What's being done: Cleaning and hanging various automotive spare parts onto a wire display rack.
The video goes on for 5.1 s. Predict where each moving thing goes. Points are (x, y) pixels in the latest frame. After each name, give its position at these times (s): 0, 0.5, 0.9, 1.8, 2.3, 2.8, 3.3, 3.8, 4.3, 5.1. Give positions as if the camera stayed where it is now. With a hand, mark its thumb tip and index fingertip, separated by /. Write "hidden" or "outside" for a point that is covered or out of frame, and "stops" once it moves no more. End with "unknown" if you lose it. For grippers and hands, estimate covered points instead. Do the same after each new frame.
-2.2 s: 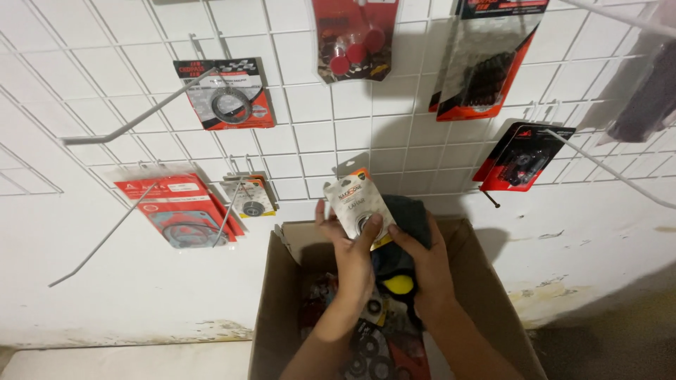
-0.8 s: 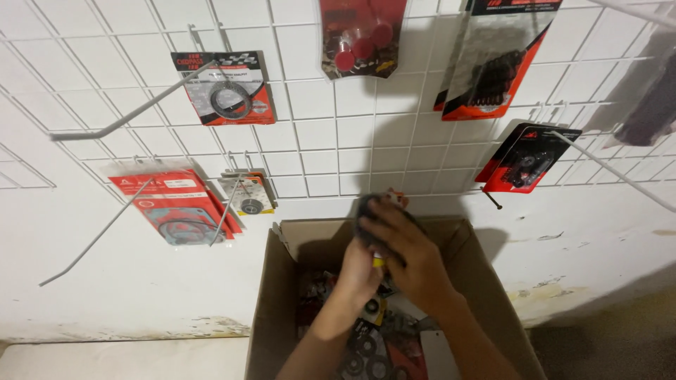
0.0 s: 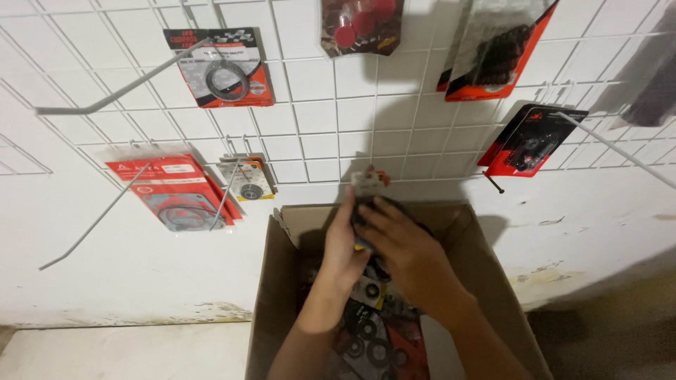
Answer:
white and yellow bearing blister pack: (368, 206) (359, 203) (384, 228) (366, 217) (368, 220) (366, 227) (370, 215) (379, 230) (378, 230) (378, 225)
dark grey and yellow cleaning cloth: (378, 225) (390, 236) (392, 209) (378, 201) (371, 205) (372, 209) (401, 198) (390, 208) (395, 208) (411, 204)
left hand: (346, 188)/(370, 183) (327, 187)/(364, 176) (364, 192)/(393, 194) (351, 197)/(375, 192) (346, 202)/(366, 192) (345, 200)/(361, 193) (349, 189)/(355, 184) (359, 194)/(367, 185) (360, 189)/(364, 194) (361, 197)/(362, 196)
right hand: (382, 245)/(360, 228) (406, 261)/(377, 247) (387, 212)/(376, 191) (381, 225)/(367, 197) (381, 237)/(354, 208) (376, 236)/(360, 204) (395, 218)/(385, 204) (389, 222)/(375, 213) (399, 223)/(385, 210) (407, 220)/(395, 211)

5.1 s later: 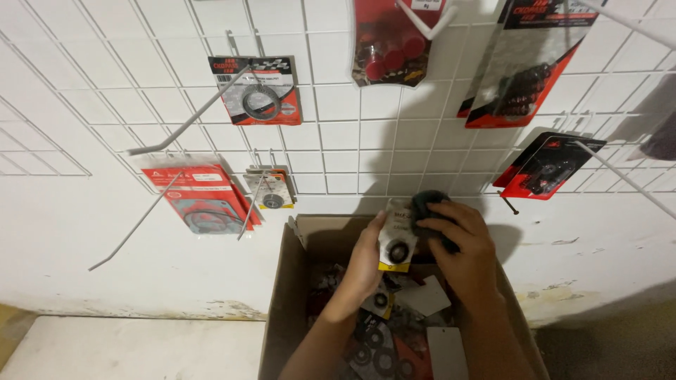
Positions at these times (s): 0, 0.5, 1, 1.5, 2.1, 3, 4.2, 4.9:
white and yellow bearing blister pack: (398, 236) (408, 251) (400, 235) (398, 237) (402, 245) (408, 243) (405, 240) (396, 242)
dark grey and yellow cleaning cloth: (433, 218) (422, 221) (430, 221) (422, 225) (416, 235) (429, 224) (432, 220) (409, 229)
left hand: (384, 210)/(383, 207) (390, 226)/(399, 212) (382, 210)/(383, 201) (380, 211)/(385, 207) (380, 219)/(388, 210) (382, 215)/(408, 211) (367, 211)/(409, 202) (373, 211)/(403, 206)
right hand: (428, 234)/(418, 225) (420, 244)/(410, 228) (425, 235)/(413, 217) (419, 243)/(411, 218) (417, 264)/(405, 232) (422, 251)/(419, 220) (421, 245)/(417, 218) (405, 257)/(398, 233)

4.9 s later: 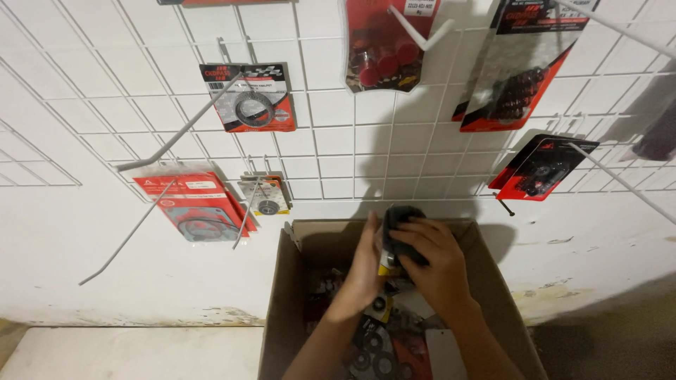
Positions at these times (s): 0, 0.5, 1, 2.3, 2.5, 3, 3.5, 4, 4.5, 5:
white and yellow bearing blister pack: (392, 247) (366, 223) (377, 225) (396, 237) (394, 234) (401, 246) (406, 249) (403, 249) (407, 257) (403, 261)
dark grey and yellow cleaning cloth: (405, 234) (396, 258) (410, 261) (418, 241) (410, 257) (419, 238) (436, 232) (432, 234) (429, 236) (421, 246)
left hand: (368, 216)/(398, 211) (350, 211)/(369, 201) (362, 212)/(384, 204) (376, 219)/(408, 211) (372, 218)/(399, 212) (382, 224)/(403, 219) (376, 222)/(413, 219) (376, 224)/(393, 215) (387, 225)/(400, 220) (386, 228)/(392, 221)
right hand: (401, 262)/(394, 238) (397, 283)/(386, 261) (415, 276)/(407, 248) (413, 267)/(408, 242) (409, 279)/(401, 258) (417, 259)/(410, 234) (425, 258)/(421, 232) (424, 259)/(418, 234) (423, 262)/(416, 236) (415, 270)/(408, 243)

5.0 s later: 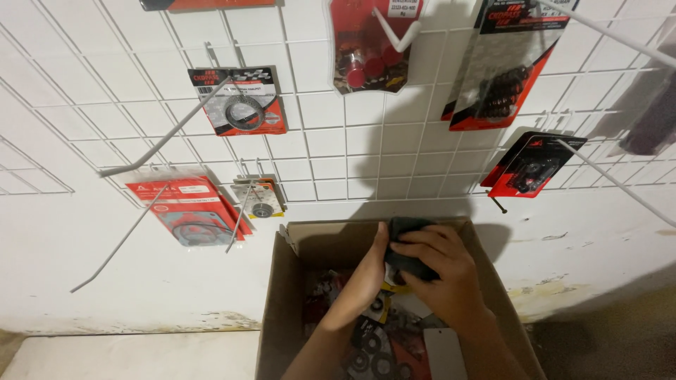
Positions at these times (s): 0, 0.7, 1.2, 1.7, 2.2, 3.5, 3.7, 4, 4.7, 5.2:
white and yellow bearing blister pack: (395, 264) (395, 256) (395, 259) (392, 265) (394, 263) (365, 235) (363, 237) (371, 238) (380, 235) (391, 248)
dark grey and yellow cleaning cloth: (412, 248) (425, 238) (421, 239) (409, 247) (411, 245) (408, 286) (407, 297) (405, 284) (400, 268) (402, 242)
left hand: (377, 231)/(384, 224) (369, 227)/(393, 226) (374, 228)/(405, 224) (377, 227)/(391, 218) (382, 227)/(403, 221) (350, 242)/(349, 205) (365, 254)/(346, 209) (353, 247)/(361, 212) (350, 227)/(382, 211) (373, 242)/(382, 224)
right hand: (407, 272)/(399, 246) (419, 266)/(413, 239) (415, 266)/(408, 238) (405, 273)/(396, 246) (405, 270)/(397, 243) (403, 294)/(395, 265) (404, 291)/(395, 259) (408, 297)/(393, 267) (399, 290)/(391, 260) (404, 265)/(399, 234)

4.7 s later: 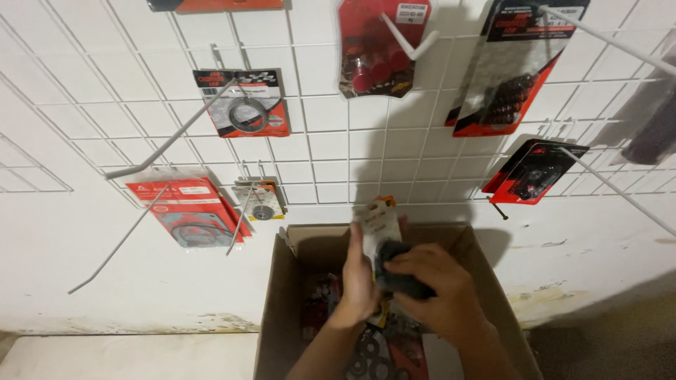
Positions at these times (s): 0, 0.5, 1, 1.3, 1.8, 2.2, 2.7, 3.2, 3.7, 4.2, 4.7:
white and yellow bearing blister pack: (381, 237) (392, 250) (398, 253) (401, 261) (391, 245) (396, 251) (394, 261) (405, 227) (378, 227) (396, 244) (393, 245)
dark grey and yellow cleaning cloth: (401, 270) (404, 245) (422, 236) (415, 239) (445, 250) (436, 291) (442, 300) (417, 282) (386, 274) (370, 276) (370, 280)
left hand: (352, 229)/(384, 213) (374, 243)/(384, 226) (365, 236)/(386, 222) (376, 238)/(399, 224) (381, 213)/(366, 209) (377, 231)/(387, 212) (367, 225)/(374, 233) (404, 249)/(387, 219) (372, 254)/(370, 216) (390, 246)/(395, 224) (394, 261)/(393, 230)
right hand: (401, 293)/(393, 262) (406, 268)/(401, 236) (415, 262)/(414, 229) (412, 262)/(409, 230) (445, 237)/(441, 212) (415, 256)/(410, 231) (416, 265)/(404, 241) (415, 249)/(421, 232) (381, 291)/(372, 263) (379, 294)/(370, 266) (363, 299)/(365, 270)

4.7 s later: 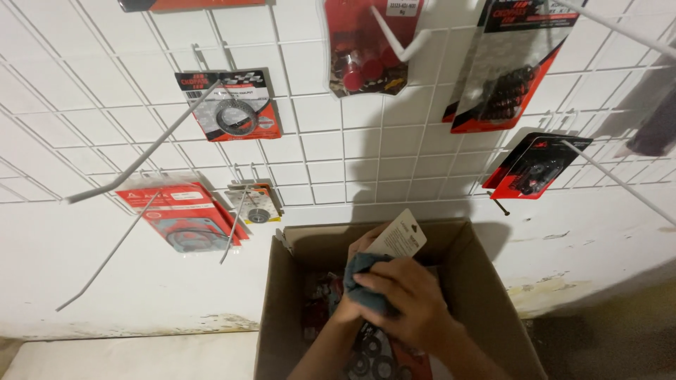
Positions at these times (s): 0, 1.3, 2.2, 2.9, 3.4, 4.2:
white and yellow bearing blister pack: (392, 245) (386, 247) (380, 246) (390, 260) (394, 259) (391, 264)
dark grey and yellow cleaning cloth: (369, 282) (385, 290) (386, 296) (425, 255) (415, 255) (430, 249)
left hand: (394, 261)/(392, 229) (391, 262)/(390, 231) (387, 264)/(385, 232) (390, 266)/(388, 233) (380, 246)/(396, 232) (395, 264)/(401, 240)
right hand: (362, 301)/(364, 273) (377, 308)/(379, 282) (379, 316)/(379, 288) (405, 268)/(414, 242) (396, 273)/(405, 247) (407, 261)/(419, 237)

